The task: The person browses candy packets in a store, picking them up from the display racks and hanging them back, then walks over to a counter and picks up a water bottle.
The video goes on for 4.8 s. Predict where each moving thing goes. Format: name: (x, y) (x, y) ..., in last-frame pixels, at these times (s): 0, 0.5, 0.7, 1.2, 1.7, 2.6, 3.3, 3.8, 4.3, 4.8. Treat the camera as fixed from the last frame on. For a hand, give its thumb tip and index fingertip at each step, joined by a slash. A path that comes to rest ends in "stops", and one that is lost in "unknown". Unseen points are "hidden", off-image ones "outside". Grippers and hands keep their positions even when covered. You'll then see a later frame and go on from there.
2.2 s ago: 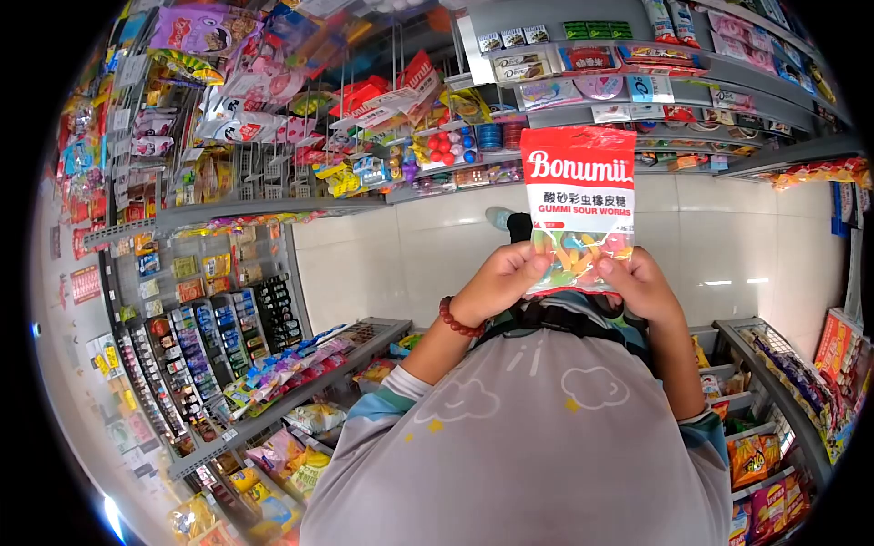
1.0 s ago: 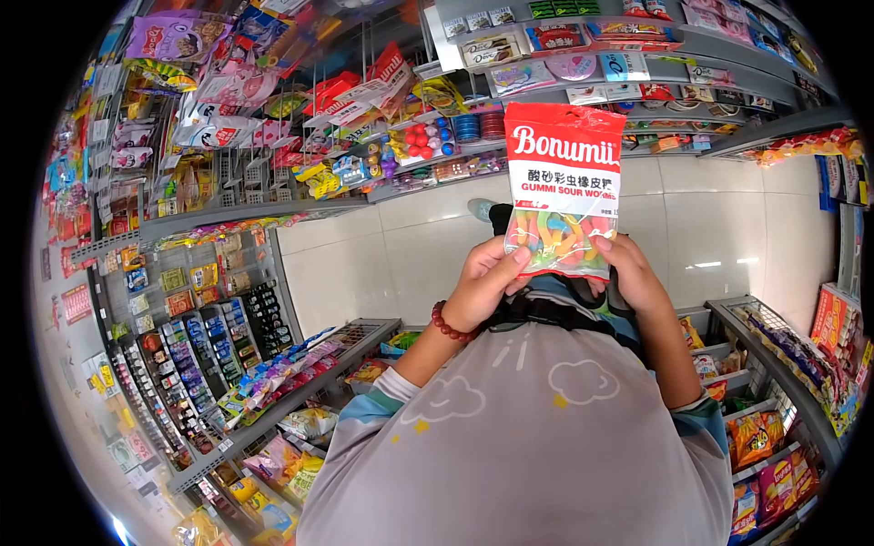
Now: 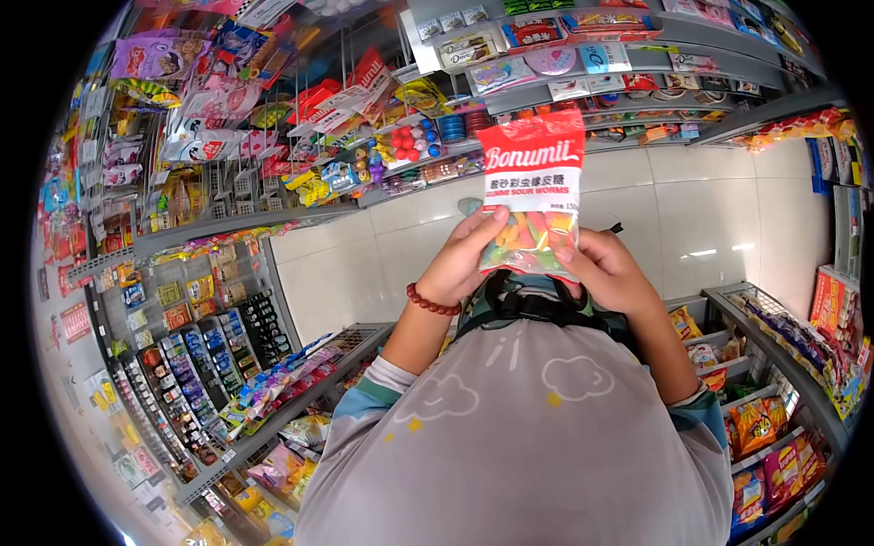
red and white Bonumii gummy worms bag: (531, 195) (519, 198) (522, 206) (550, 215) (513, 225) (465, 219) (490, 212) (546, 196) (552, 170) (506, 183)
green and gray cleaning cloth: hidden hidden hidden hidden hidden (613, 256) (594, 240) (649, 223) (585, 224) (533, 187)
left hand: (500, 210)/(526, 205) (490, 213)/(508, 202) (489, 219)/(505, 207) (510, 204)/(528, 200) (529, 186)/(541, 216) (471, 194)/(493, 203) (471, 235)/(515, 209) (540, 230)/(553, 207) (555, 210)/(565, 198) (547, 251)/(551, 206)
right hand: (557, 254)/(549, 263) (560, 255)/(571, 267) (555, 264)/(558, 273) (565, 270)/(564, 274) (528, 311)/(560, 304) (603, 262)/(614, 236) (621, 184)/(612, 186) (691, 189)/(681, 182) (575, 267)/(591, 214) (542, 238)/(533, 182)

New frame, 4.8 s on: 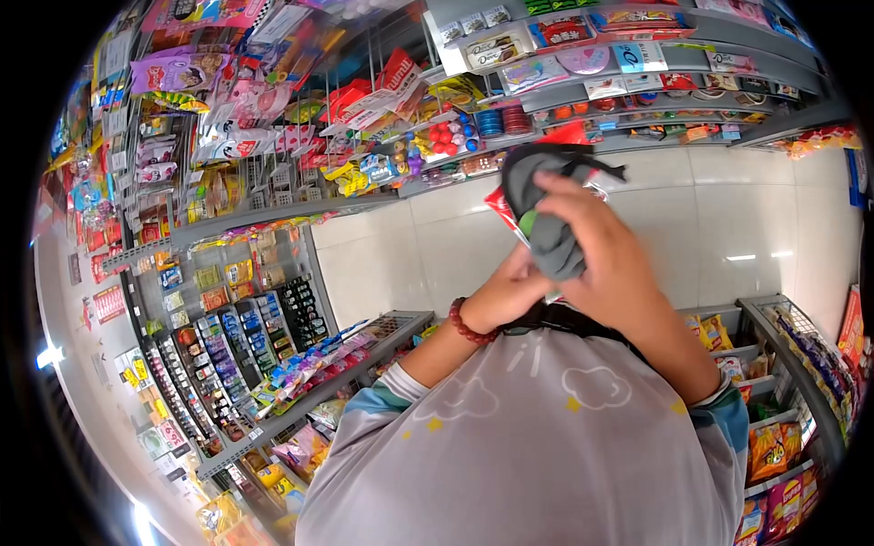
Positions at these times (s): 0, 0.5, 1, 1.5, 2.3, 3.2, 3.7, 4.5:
red and white Bonumii gummy worms bag: (526, 198) (460, 224) (456, 205) (415, 126) (427, 93) (440, 93) (430, 97) (418, 83)
green and gray cleaning cloth: (549, 207) (575, 197) (550, 239) (494, 212) (489, 216) (486, 219) (500, 232) (500, 235)
left hand: (564, 269)/(572, 222) (443, 235)/(447, 198) (447, 209)/(465, 201) (414, 126)/(429, 132) (430, 91)/(443, 97) (426, 69)/(442, 91) (425, 76)/(426, 66) (421, 63)/(423, 68)
right hand: (557, 259)/(547, 204) (591, 216)/(583, 179) (563, 219)/(547, 207) (510, 203)/(504, 184) (506, 211)/(508, 193) (505, 212)/(506, 193) (518, 226)/(521, 207) (519, 230)/(519, 210)

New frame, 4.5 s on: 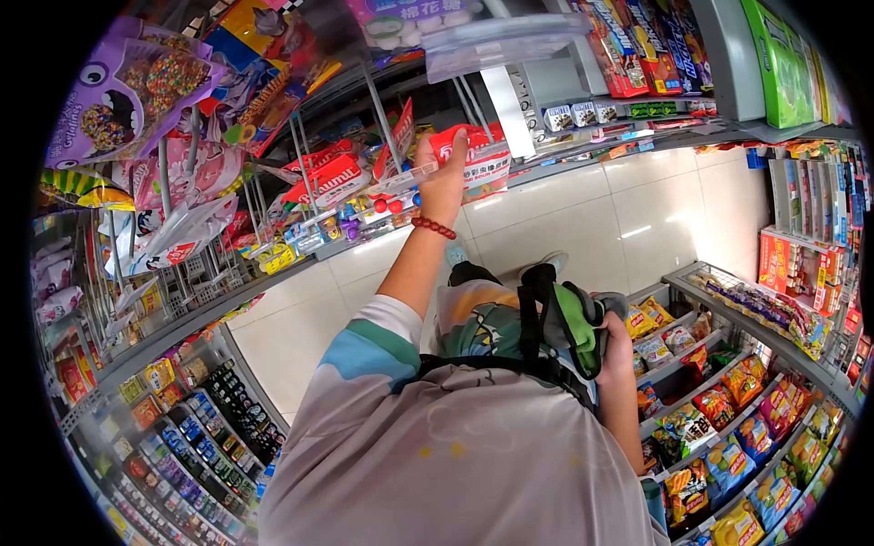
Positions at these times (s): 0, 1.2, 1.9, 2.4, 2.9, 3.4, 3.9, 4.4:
red and white Bonumii gummy worms bag: (472, 162) (472, 146) (473, 136) (466, 130) (425, 136) (425, 136) (425, 136) hidden
green and gray cleaning cloth: (576, 325) (579, 323) (579, 328) (578, 328) (604, 315) (661, 310) (733, 301) (764, 307)
left hand: (463, 131)/(460, 137) (458, 124)/(450, 134) (455, 123)/(451, 127) (448, 116)/(444, 115) (452, 235)/(442, 215) (544, 249)/(547, 228) (626, 272)/(634, 256) (657, 211)/(661, 195)
right hand: (599, 319)/(586, 297) (600, 315)/(591, 295) (601, 322)/(590, 302) (598, 325)/(588, 305) (625, 305)/(615, 294) (677, 307)/(670, 298) (747, 297)/(743, 283) (780, 278)/(773, 293)

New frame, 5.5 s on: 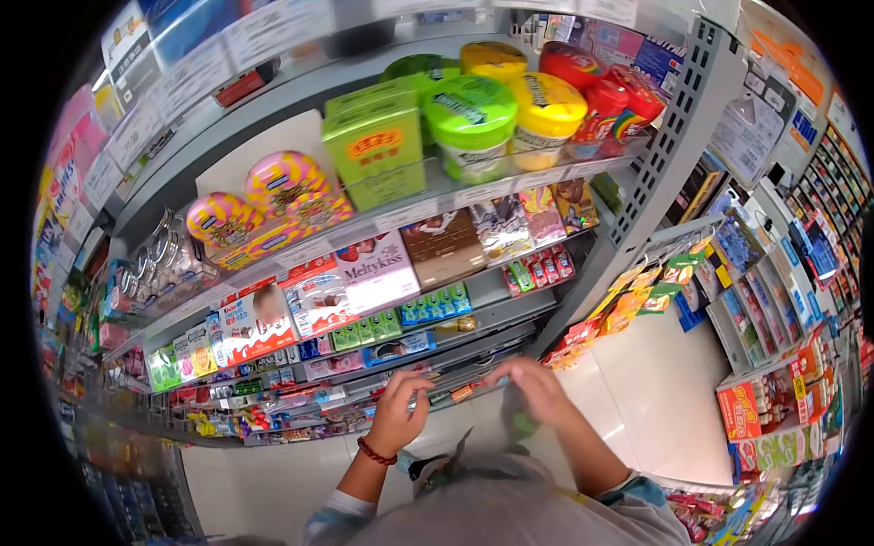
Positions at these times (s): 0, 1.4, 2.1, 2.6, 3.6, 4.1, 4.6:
green and gray cleaning cloth: (518, 412) (521, 380) (521, 405) (516, 360) (460, 442) (369, 455) (259, 508)
right hand: (512, 370)/(492, 379) (496, 297)/(516, 251) (508, 307)/(521, 259) (518, 280)/(505, 289) (456, 386)/(452, 399) (364, 429)/(367, 434) (268, 506)/(268, 488)

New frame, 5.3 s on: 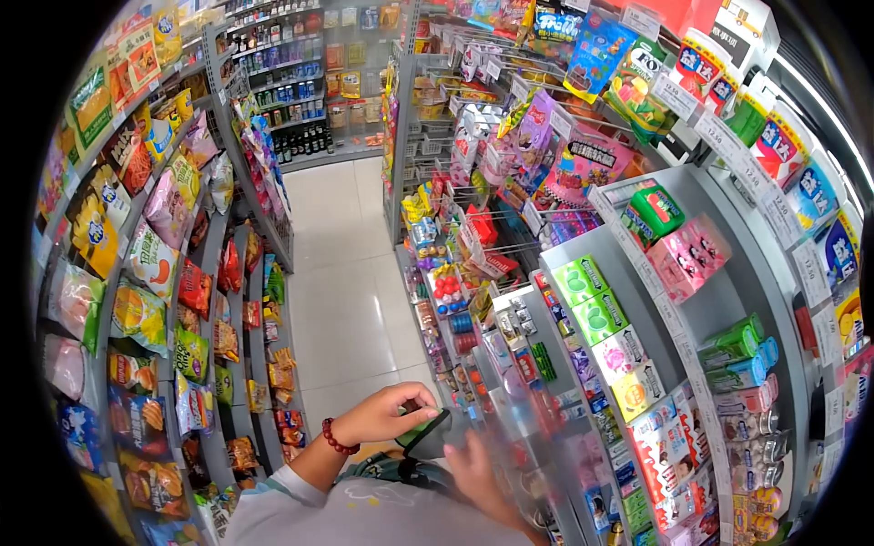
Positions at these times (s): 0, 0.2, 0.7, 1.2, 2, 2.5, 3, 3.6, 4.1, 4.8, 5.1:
green and gray cleaning cloth: (427, 434) (423, 417) (403, 340) (410, 345) (421, 341) (415, 279) (404, 264) (414, 268) (399, 264) (388, 281) (388, 292)
pink candy pouch with checkered edge: (584, 167) (584, 167) (584, 167) (584, 170) (569, 169) (519, 183) (463, 219) (442, 236) (416, 228) (425, 239) (424, 243)
left hand: (434, 415)/(434, 413) (425, 399)/(428, 397) (404, 266)/(407, 268) (545, 176)/(549, 156) (544, 169)/(551, 171) (491, 167)/(505, 173) (441, 212)/(453, 212) (418, 238)/(436, 240) (404, 233)/(423, 231) (407, 240)/(415, 250) (402, 251)/(412, 252)
right hand: (446, 448)/(456, 445) (443, 435)/(453, 426) (436, 348)/(443, 335) (462, 364)/(455, 345) (451, 351)/(445, 337) (445, 270)/(447, 263) (432, 256)/(451, 250) (420, 264)/(423, 258) (408, 260)/(421, 254) (413, 267)/(421, 267) (426, 279)/(429, 280)

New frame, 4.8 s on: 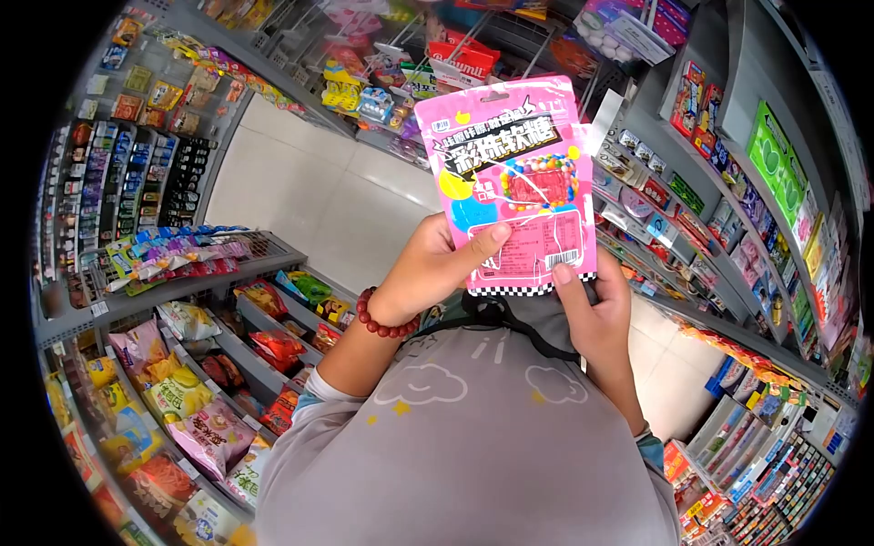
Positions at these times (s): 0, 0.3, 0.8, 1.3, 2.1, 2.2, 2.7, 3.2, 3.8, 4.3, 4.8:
green and gray cleaning cloth: (546, 322) (549, 324) (549, 326) (555, 316) (565, 301) (567, 296) (546, 226) (360, 83) (297, 121) (352, 114) (384, 77)
pink candy pouch with checkered edge: (508, 187) (508, 192) (508, 192) (500, 193) (504, 175) (502, 172) (432, 127) (377, 100) (354, 98) (331, 127) (360, 114)
left hand: (503, 232)/(517, 223) (513, 256)/(522, 237) (512, 258)/(524, 238) (510, 253)/(525, 221) (517, 228)/(524, 186) (513, 222)/(520, 180) (438, 169)/(449, 140) (332, 129)/(374, 114) (304, 94)/(348, 123) (307, 123)/(348, 126) (334, 117)/(367, 120)
right hand: (555, 267)/(556, 247) (578, 259)/(571, 244) (570, 267)/(562, 247) unknown

